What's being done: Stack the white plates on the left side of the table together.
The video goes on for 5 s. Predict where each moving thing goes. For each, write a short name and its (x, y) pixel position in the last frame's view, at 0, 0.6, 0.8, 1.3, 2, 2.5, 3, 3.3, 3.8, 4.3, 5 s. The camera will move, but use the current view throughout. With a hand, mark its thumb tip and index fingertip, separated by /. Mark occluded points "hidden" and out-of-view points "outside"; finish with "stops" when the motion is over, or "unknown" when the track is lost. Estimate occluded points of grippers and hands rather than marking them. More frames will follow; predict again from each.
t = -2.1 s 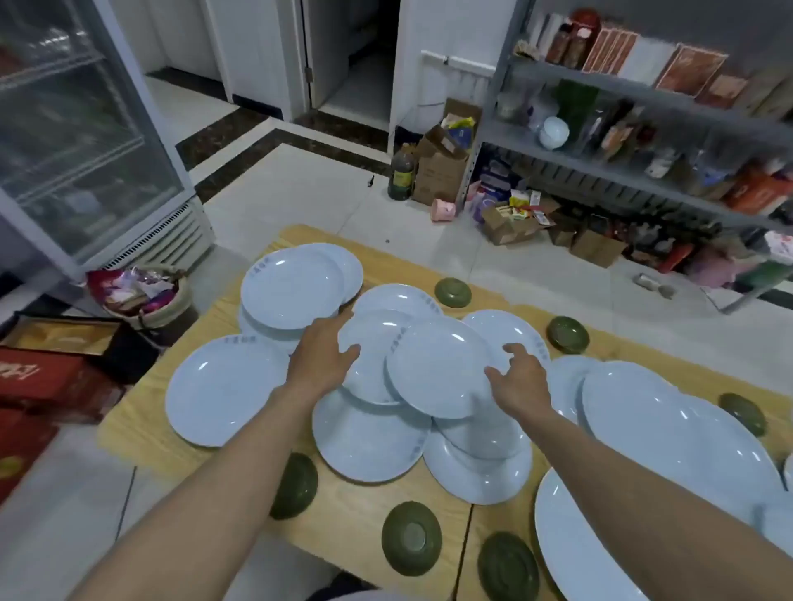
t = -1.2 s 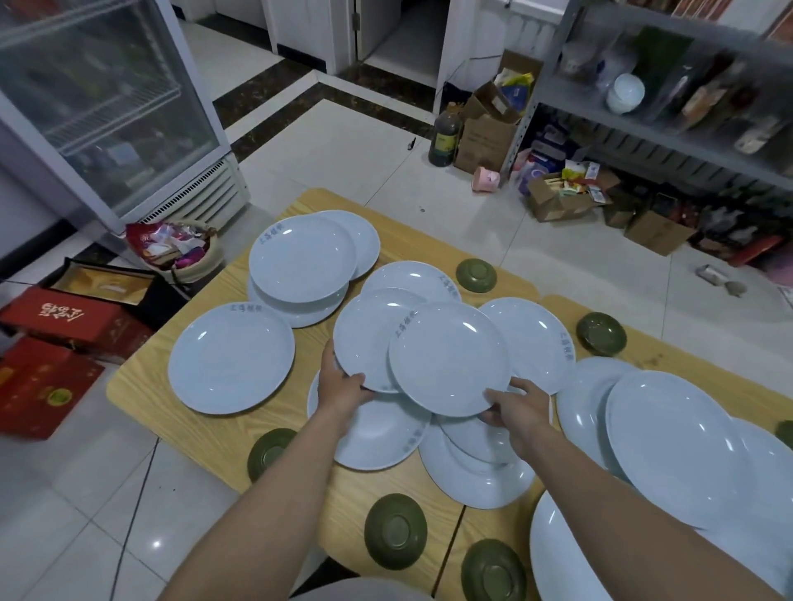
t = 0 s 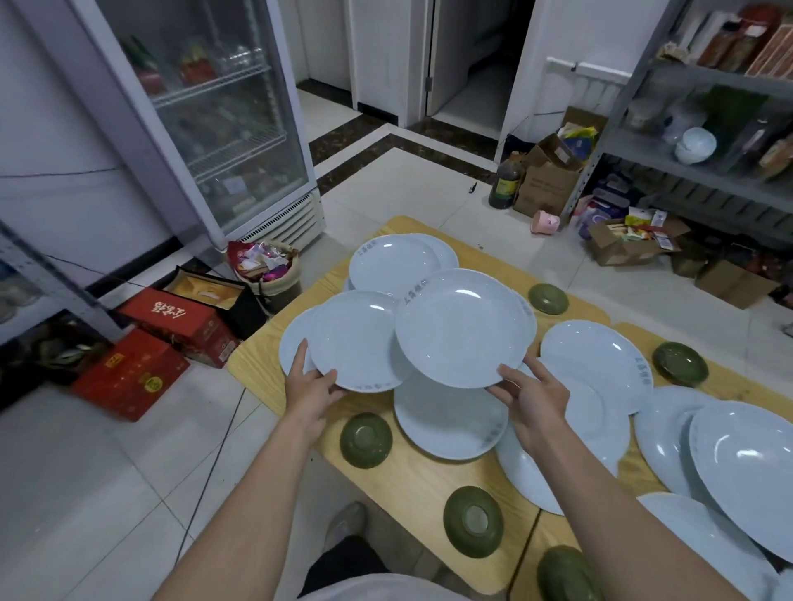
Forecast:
white plate with lettering: (359, 341) (305, 341) (309, 344) (310, 343) (288, 339) hidden hidden hidden hidden hidden hidden
white plate with lettering: (462, 327) (400, 325) (394, 330) (367, 344) (343, 346) (337, 346) (335, 355) stops
left hand: (336, 372)/(304, 342) (273, 365)/(261, 330) (276, 367)/(266, 330) (283, 371)/(275, 344) (284, 372)/(281, 341) (284, 368)/(279, 340) (278, 324)/(284, 314) (328, 278)/(327, 246) (369, 265)/(364, 231) (360, 274)/(353, 255) (365, 289)/(365, 273)
right hand: (496, 368)/(515, 351) (415, 362)/(440, 351) (408, 365)/(436, 355) (380, 375)/(407, 361) (357, 367)/(384, 358) (355, 374)/(375, 367) (348, 342)/(371, 328) (373, 304)/(398, 264) (404, 282)/(425, 237) (403, 278)/(423, 240) (435, 293)/(448, 278)

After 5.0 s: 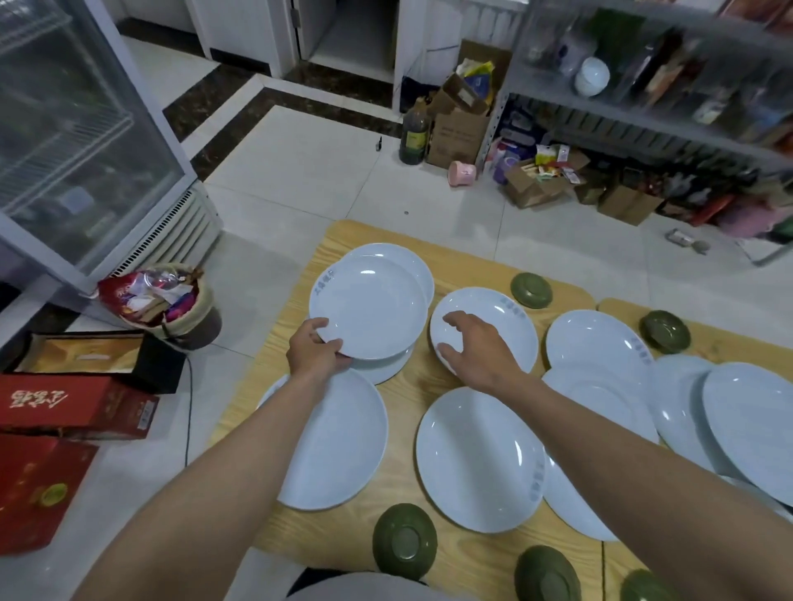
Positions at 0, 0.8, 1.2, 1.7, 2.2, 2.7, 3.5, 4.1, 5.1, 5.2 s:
white plate with lettering: (368, 306) (391, 310) (390, 315) (393, 306) (377, 359) (341, 428) (320, 449) (303, 443) (251, 450) hidden
white plate with lettering: (487, 330) (482, 337) (481, 337) (485, 328) (480, 353) (468, 388) (463, 420) (399, 422) (332, 426) (331, 425)
left hand: (339, 346)/(332, 324) (364, 346)/(350, 320) (366, 352)/(350, 324) (373, 351)/(331, 313) (350, 428)/(297, 383) (310, 505)/(260, 454) (288, 510)/(248, 462) (282, 495)/(239, 455) (274, 496)/(245, 447) (272, 495)/(246, 446)
right hand: (441, 343)/(445, 315) (510, 374)/(524, 367) (510, 376)/(533, 367) (513, 372)/(532, 350) (527, 420)/(552, 390) (510, 468)/(537, 430) (487, 501)/(521, 468) (421, 490)/(456, 454) (361, 477)/(388, 450) (358, 476)/(387, 451)

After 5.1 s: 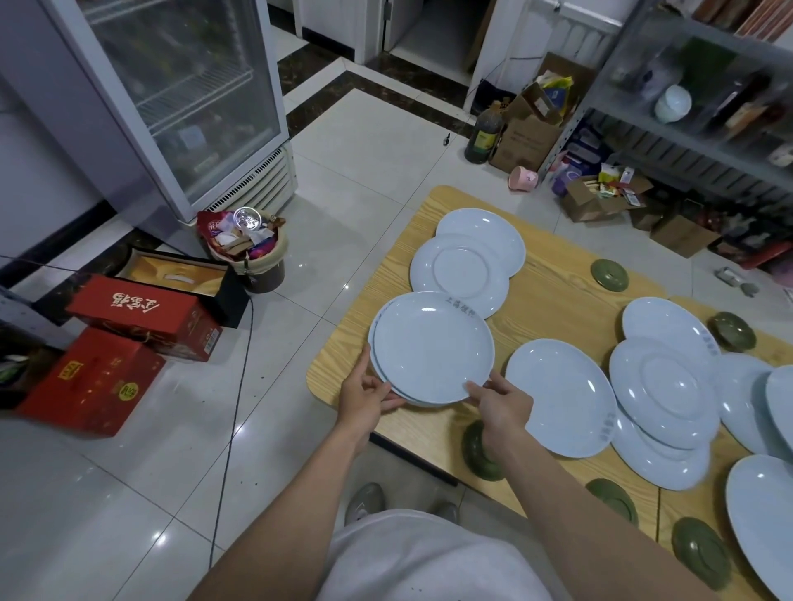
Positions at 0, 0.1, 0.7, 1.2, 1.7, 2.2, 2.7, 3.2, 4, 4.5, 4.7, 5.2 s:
white plate with lettering: (434, 347) (432, 346) (421, 360) stops
white plate with lettering: (458, 275) (458, 275) (458, 275) (458, 275) (458, 275) (458, 275) (459, 280) (490, 239) (543, 277) (558, 268) (559, 261) (551, 260)
left hand: (390, 386)/(367, 345) (388, 385)/(367, 344) (388, 346)/(382, 320) (485, 291)/(471, 249) (492, 267)/(474, 233) (452, 257)/(431, 240) (438, 266)/(424, 267) (469, 228)/(450, 217) (498, 259)/(487, 241) (478, 247)/(465, 232) (471, 254)/(460, 233) (454, 256)/(437, 226)
right hand: (467, 383)/(487, 370) (464, 383)/(484, 372) (475, 356)/(506, 339) (523, 304)/(544, 259) (523, 287)/(548, 250) (501, 274)/(522, 273) (483, 281)/(496, 289) (520, 244)/(532, 243) (592, 314)/(591, 296) (591, 297)/(611, 287) (585, 286)/(605, 281) (569, 275)/(587, 273)

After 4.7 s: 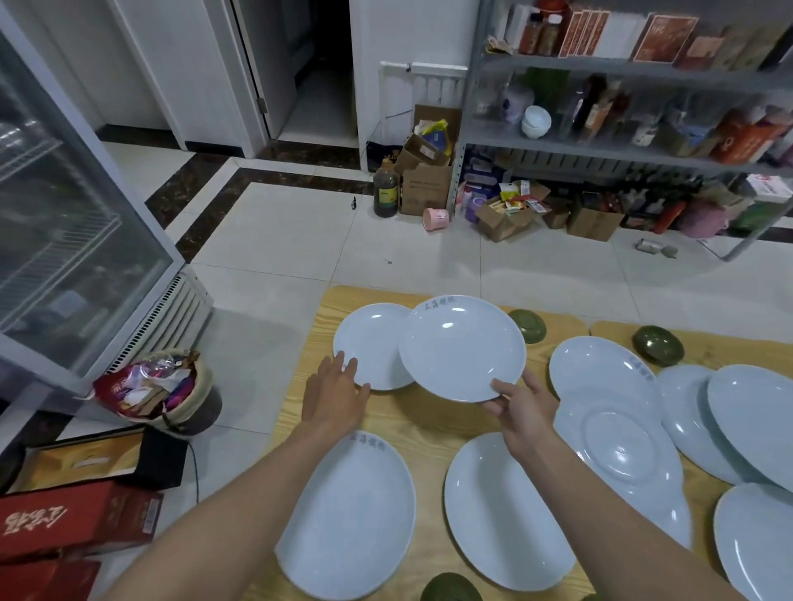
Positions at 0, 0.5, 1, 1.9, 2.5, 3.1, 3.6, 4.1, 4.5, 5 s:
white plate with lettering: (462, 347) (455, 337) (438, 333) (446, 435) (439, 486) (409, 485) (362, 504) (351, 517) (347, 518) (344, 518)
white plate with lettering: (374, 346) (374, 346) (372, 347) (350, 492) (335, 527) (338, 526) (306, 547) (295, 553) hidden hidden
left hand: (366, 377)/(351, 353) (358, 371)/(333, 343) (356, 378)/(339, 342) (325, 543)/(275, 496) (299, 570)/(267, 525) (301, 559)/(298, 533) (292, 561)/(271, 517) (287, 552)/(270, 512) (284, 555)/(269, 515) (277, 554)/(267, 516)
right hand: (488, 384)/(510, 363) (473, 367)/(494, 351) (457, 365)/(480, 351) (485, 495)/(500, 450) (478, 550)/(497, 495) (442, 546)/(469, 494) (396, 555)/(420, 501) (390, 549)/(417, 500) (397, 543)/(410, 503) (390, 545)/(410, 509)

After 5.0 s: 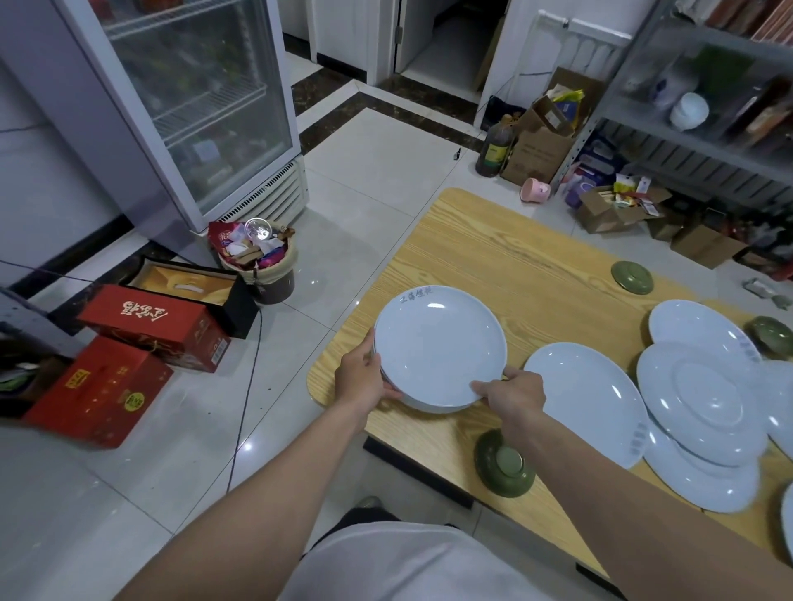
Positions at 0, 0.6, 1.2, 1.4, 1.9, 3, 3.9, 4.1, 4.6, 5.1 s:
white plate with lettering: (586, 404) (586, 404) (586, 404) (586, 404) (586, 404) (595, 399) (479, 351) (456, 344) (440, 341) (437, 338)
left hand: (377, 352)/(373, 324) (410, 327)/(410, 307) (652, 373)/(636, 319) (692, 414)/(665, 353) (623, 435)/(594, 385) (558, 421)/(544, 375) (454, 393)/(423, 354) (426, 383)/(397, 345) (407, 375)/(379, 338) (410, 376)/(388, 335)
right hand: (473, 381)/(494, 367) (503, 354)/(522, 341) (734, 397)/(754, 337) (783, 429)/outside (732, 446)/(731, 393) (701, 432)/(699, 387) (669, 417)/(669, 358) (629, 400)/(634, 346) (569, 383)/(573, 335) (547, 376)/(553, 331)

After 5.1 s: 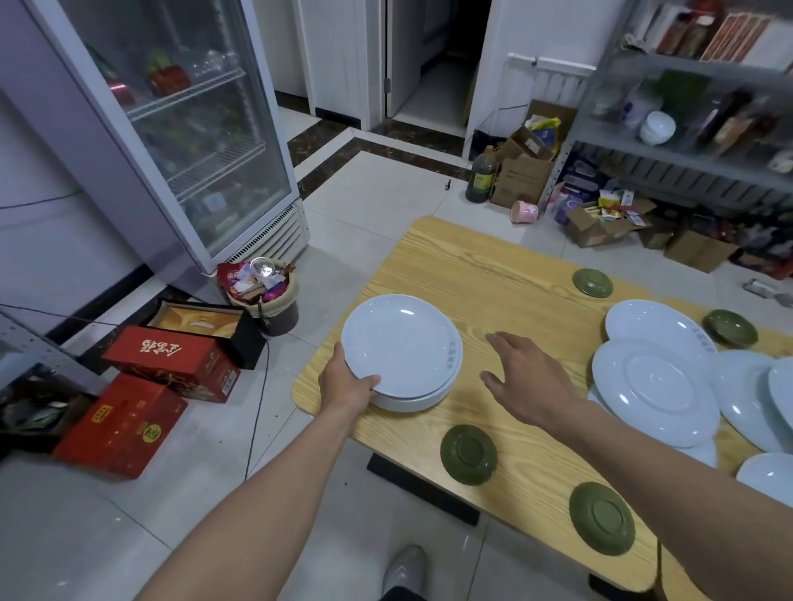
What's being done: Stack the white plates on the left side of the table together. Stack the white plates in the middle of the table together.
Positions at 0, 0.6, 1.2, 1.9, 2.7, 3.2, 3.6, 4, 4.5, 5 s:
white plate with lettering: (655, 390) (655, 390) (655, 390) (655, 390) (655, 390) (657, 384) (662, 372) (716, 321) (767, 310) (755, 326)
left hand: (377, 379)/(357, 345) (373, 383)/(365, 353) (470, 352)/(461, 316) (687, 403)/(667, 354) (645, 368)/(613, 353) (642, 371)/(604, 372) (639, 361)/(614, 357) (682, 318)/(661, 298) (696, 297)/(698, 290) (696, 312)/(687, 286)
right hand: (481, 365)/(488, 328) (478, 367)/(483, 331) (522, 364)/(534, 316) (751, 424)/(773, 370) (723, 391)/(736, 379) (701, 394)/(710, 399) (702, 386)/(714, 383) (760, 338)/(777, 331) outside outside

